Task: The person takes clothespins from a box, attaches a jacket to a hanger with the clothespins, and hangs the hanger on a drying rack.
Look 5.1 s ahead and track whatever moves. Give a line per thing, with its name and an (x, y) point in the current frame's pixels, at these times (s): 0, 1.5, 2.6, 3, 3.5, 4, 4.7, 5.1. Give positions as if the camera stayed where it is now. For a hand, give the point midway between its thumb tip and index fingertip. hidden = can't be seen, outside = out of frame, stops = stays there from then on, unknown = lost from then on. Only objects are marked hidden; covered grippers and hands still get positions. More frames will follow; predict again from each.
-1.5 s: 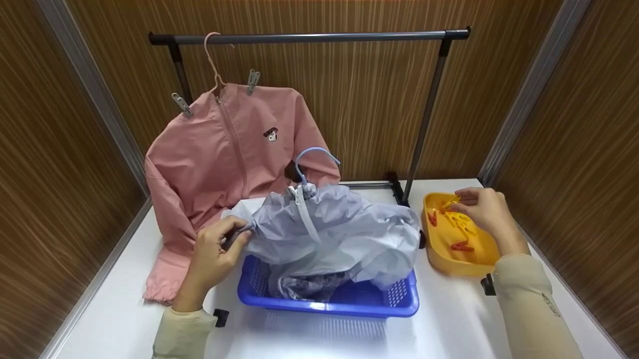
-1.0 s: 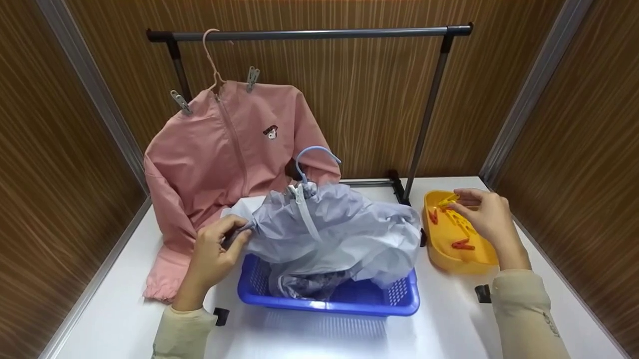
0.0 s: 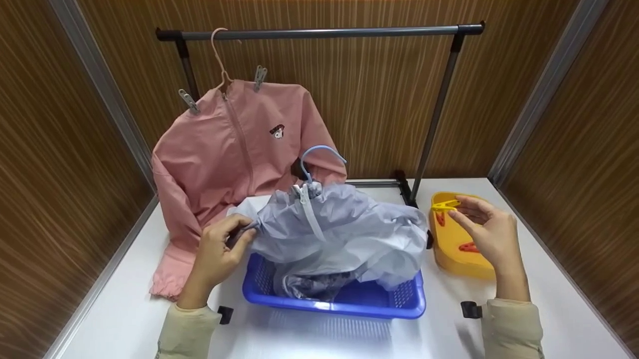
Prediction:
light blue hanger: (309, 179) (311, 181) (329, 191) (332, 194) (334, 194) (334, 193) stops
yellow clothespin: (445, 206) (434, 204) (387, 220) (386, 221) (385, 222) (382, 221) (388, 221) (390, 216)
left hand: (261, 227) (262, 228) (272, 235) stops
right hand: (459, 204) (451, 205) (406, 221) (402, 222) (398, 222) (396, 219) (412, 216) (428, 212)

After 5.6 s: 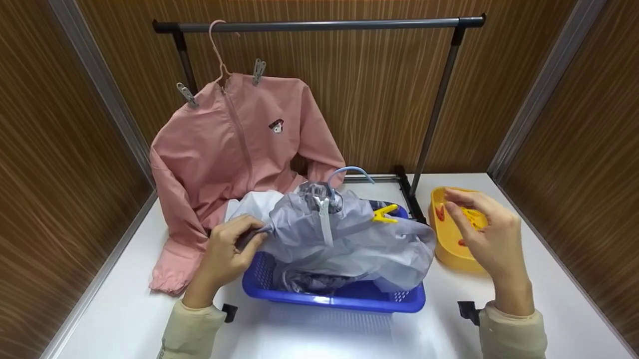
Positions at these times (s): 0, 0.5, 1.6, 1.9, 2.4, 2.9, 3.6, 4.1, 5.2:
light blue hanger: (329, 184) (326, 182) (334, 180) (338, 180) (344, 180) stops
yellow clothespin: hidden hidden hidden hidden hidden hidden (472, 212) (475, 202) (456, 182)
left hand: (271, 230) (271, 229) (271, 227) (273, 223) (275, 218) (272, 222) stops
right hand: (452, 198) (483, 189) (479, 217) (476, 221) (474, 229) (480, 224) (477, 218) (480, 204) (461, 180)

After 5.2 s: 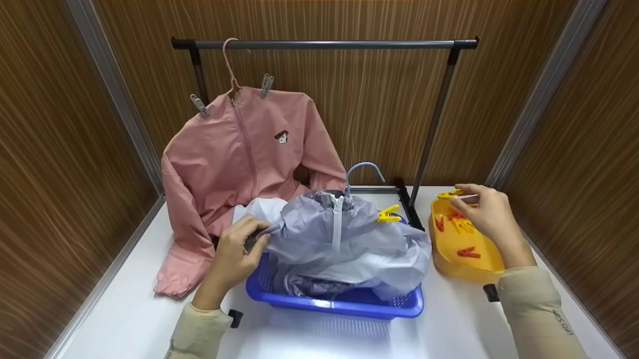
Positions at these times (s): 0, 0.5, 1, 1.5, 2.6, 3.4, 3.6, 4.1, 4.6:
yellow clothespin: (451, 194) (440, 188) (434, 186) (428, 184) (413, 189) (393, 199) (383, 204) (355, 212) (330, 217)
right hand: (457, 192) (448, 187) (444, 185) (438, 184) (425, 191) (405, 201) (396, 204) (367, 211) (341, 216)

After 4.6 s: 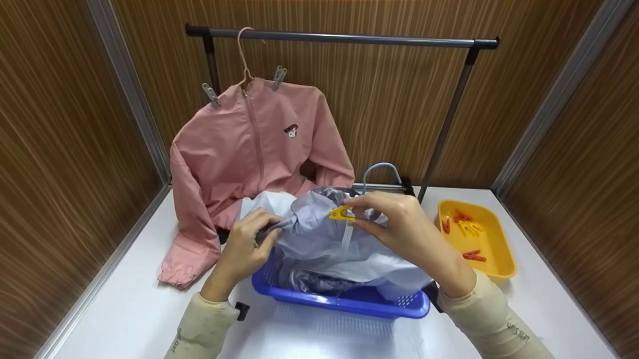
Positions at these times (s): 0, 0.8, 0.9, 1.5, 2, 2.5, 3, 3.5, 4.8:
grey-white zip jacket: (345, 246) (344, 247) (344, 248) (341, 248) (341, 248) (339, 249) (337, 246) (338, 233) (327, 192)
light blue hanger: (363, 189) (365, 186) (366, 187) (365, 187) (366, 190) (366, 190) (360, 184) (343, 168) (306, 102)
yellow clothespin: (404, 215) (404, 215) (404, 215) (404, 215) (404, 215) (404, 215) (398, 207) (387, 187) (354, 113)
yellow clothespin: (341, 213) (331, 211) (331, 213) (325, 214) (323, 212) (324, 212) (320, 206) (307, 192) (265, 147)
left hand: (288, 226) (288, 226) (288, 226) (288, 226) (290, 227) (290, 226) (288, 225) (278, 217) (252, 171)
right hand: (353, 213) (339, 210) (338, 210) (332, 211) (327, 208) (328, 211) (336, 222) (347, 243) (354, 264)

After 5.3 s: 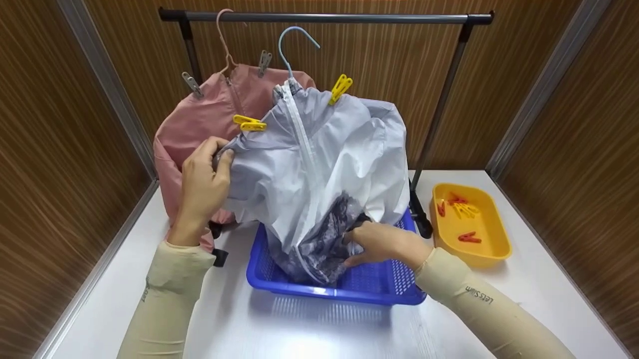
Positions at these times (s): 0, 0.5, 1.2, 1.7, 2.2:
yellow clothespin: (340, 88) (334, 79) (333, 89) (330, 94) (328, 96)
yellow clothespin: (250, 124) (245, 111) stops
left hand: (237, 149) (232, 138) stops
right hand: (352, 255) (350, 254) (346, 268) (345, 279) (346, 288)

